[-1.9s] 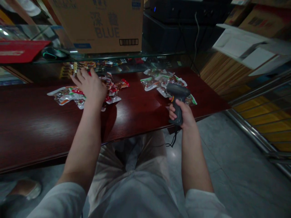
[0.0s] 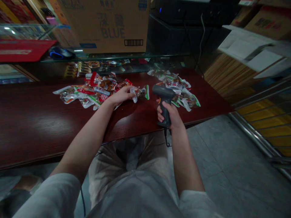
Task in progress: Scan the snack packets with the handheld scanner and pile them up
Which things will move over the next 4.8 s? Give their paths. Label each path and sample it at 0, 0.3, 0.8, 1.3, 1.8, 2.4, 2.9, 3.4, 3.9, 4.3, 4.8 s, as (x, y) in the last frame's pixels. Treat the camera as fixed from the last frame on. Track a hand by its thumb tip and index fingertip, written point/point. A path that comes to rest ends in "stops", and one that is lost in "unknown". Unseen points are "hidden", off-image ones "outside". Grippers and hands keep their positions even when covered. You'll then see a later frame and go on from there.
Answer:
black handheld barcode scanner: (164, 100) (160, 99) (160, 100) (163, 100) (174, 96) (187, 96) (189, 95) (187, 96) (172, 94) (163, 96) (166, 98)
green-edged clear snack packet: (140, 93) (139, 91) (138, 91) (113, 79) (119, 82) (125, 87) (125, 87) hidden hidden hidden hidden
green-edged clear snack packet: hidden hidden hidden hidden hidden (166, 76) (163, 76) (154, 81) (142, 86) (137, 87) (141, 93)
left hand: (137, 96)/(139, 93) (135, 93)/(137, 90) (133, 92)/(137, 88) (113, 81)/(115, 76) (126, 89)/(125, 83) (154, 87)/(154, 85) (163, 84)/(163, 82) unknown
right hand: (162, 102)/(158, 101) (155, 101)/(153, 101) (155, 103)/(154, 102) (160, 101)/(156, 102) (171, 98)/(167, 98) (185, 97)/(179, 97) (187, 94)/(181, 97) (185, 95)/(180, 99) (170, 96)/(166, 97) (162, 97)/(159, 99) (164, 100)/(159, 100)

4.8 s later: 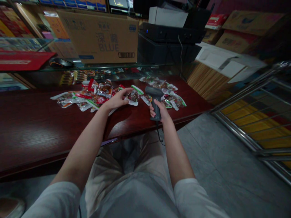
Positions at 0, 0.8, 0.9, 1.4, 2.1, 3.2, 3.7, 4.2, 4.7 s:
black handheld barcode scanner: (155, 98) (152, 99) (152, 99) (154, 99) (154, 98) (171, 94) (171, 95) (171, 96) (168, 95)
green-edged clear snack packet: (134, 95) (133, 92) (132, 92) (107, 85) (106, 89) (111, 92) stops
small green-edged snack packet: (146, 99) (146, 99) (146, 99) (146, 99) (146, 99) (146, 94) (147, 92) (150, 91) (151, 90)
left hand: (128, 102)/(134, 89) (130, 100)/(133, 86) (130, 100)/(132, 85) (112, 90)/(110, 80) (124, 100)/(121, 94) (147, 97)/(145, 92) (149, 94)/(146, 94) (151, 97)/(150, 81) (150, 97)/(151, 81)
right hand: (153, 99)/(150, 100) (150, 102)/(149, 104) (149, 103)/(149, 104) (152, 101)/(150, 102) (153, 100)/(153, 105) (170, 96)/(168, 99) (170, 96)/(167, 98) (169, 97)/(166, 98) (165, 97)/(163, 99)

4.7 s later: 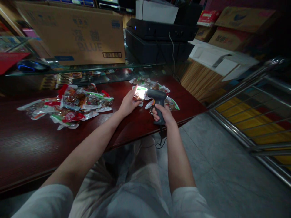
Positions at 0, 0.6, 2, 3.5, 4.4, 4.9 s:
black handheld barcode scanner: (158, 101) (160, 101) (172, 98) (143, 111) (166, 100) (166, 99)
orange-edged clear snack packet: hidden (145, 92) (143, 93) (122, 102) (95, 99) (103, 98)
right hand: (155, 104)/(153, 105) (158, 103)/(157, 105) (171, 99)/(167, 101) (137, 115)/(138, 114) (164, 100)/(163, 101) (163, 99)/(162, 102)

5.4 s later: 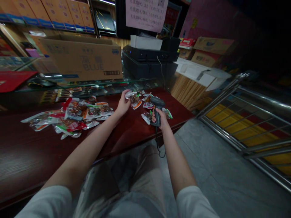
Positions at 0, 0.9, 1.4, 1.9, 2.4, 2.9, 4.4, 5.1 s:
black handheld barcode scanner: (157, 107) (135, 111) (134, 112) (134, 111) (152, 105) (162, 106) (130, 110) (130, 111)
orange-edged white snack packet: (134, 100) (115, 102) (113, 101) (114, 101) (106, 107) (119, 110) stops
clear packet of brown snack: hidden (146, 99) (146, 99) (146, 99) (148, 100) (149, 100) (115, 103) (118, 105)
left hand: (131, 99)/(129, 91) (112, 104)/(111, 102) (110, 105)/(108, 104) (110, 104)/(109, 103) (103, 104)/(102, 102) (151, 104)/(148, 101) (110, 108)/(111, 102) (112, 111)/(113, 104)
right hand: (156, 108)/(156, 111) (134, 114)/(132, 114) (133, 115)/(132, 115) (133, 114)/(133, 115) (149, 108)/(148, 110) (160, 107)/(158, 107) (126, 114)/(127, 113) (127, 115)/(126, 113)

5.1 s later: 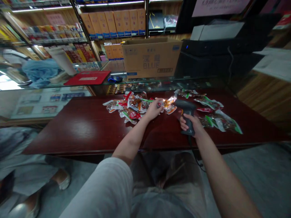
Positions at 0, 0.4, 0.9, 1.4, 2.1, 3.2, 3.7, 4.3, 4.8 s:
black handheld barcode scanner: (186, 111) (187, 110) (196, 107) (224, 108) (220, 108) (192, 110) (186, 112) (191, 111) (203, 109)
green and white snack packet: (182, 93) (182, 93) (182, 93) (182, 93) (182, 92) (167, 96) (165, 97) (158, 97) (148, 103)
left hand: (162, 107)/(164, 100) (162, 106)/(164, 100) (157, 102)/(156, 93) (169, 104)/(164, 102) (194, 97)/(192, 92) (169, 101)/(164, 97) (166, 102)/(167, 95) (163, 100)/(161, 93) (172, 106)/(174, 104)
right hand: (183, 114)/(180, 112) (183, 112)/(181, 112) (193, 109)/(188, 107) (219, 111)/(217, 113) (216, 110)/(215, 112) (190, 111)/(184, 110) (185, 114)/(180, 114) (188, 110)/(184, 111) (203, 108)/(196, 108)

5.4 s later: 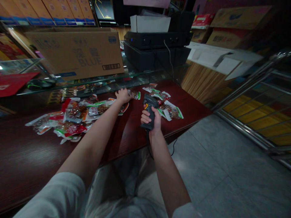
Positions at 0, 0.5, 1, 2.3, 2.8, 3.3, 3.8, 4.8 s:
black handheld barcode scanner: (150, 107) (140, 108) (134, 112) (165, 105) (171, 102) (170, 104) (159, 105) (143, 106)
green-edged clear snack packet: (133, 94) (118, 97) (113, 100) (110, 108) (114, 111) (114, 111) hidden hidden
small green-edged snack packet: (159, 94) (159, 94) (159, 94) hidden (154, 92) (144, 98) (130, 97) (112, 99)
left hand: (134, 99)/(129, 92) (119, 97)/(117, 92) (116, 103)/(106, 89) (136, 107)/(131, 102) (156, 101)/(155, 97) (145, 100)/(139, 93) (133, 98)/(134, 93) (113, 102)/(111, 93)
right hand: (151, 105)/(146, 107) (138, 109)/(135, 111) (130, 115)/(129, 115) (163, 107)/(162, 110) (169, 101)/(168, 103) (167, 105)/(166, 105) (157, 108)/(155, 107) (141, 110)/(140, 109)

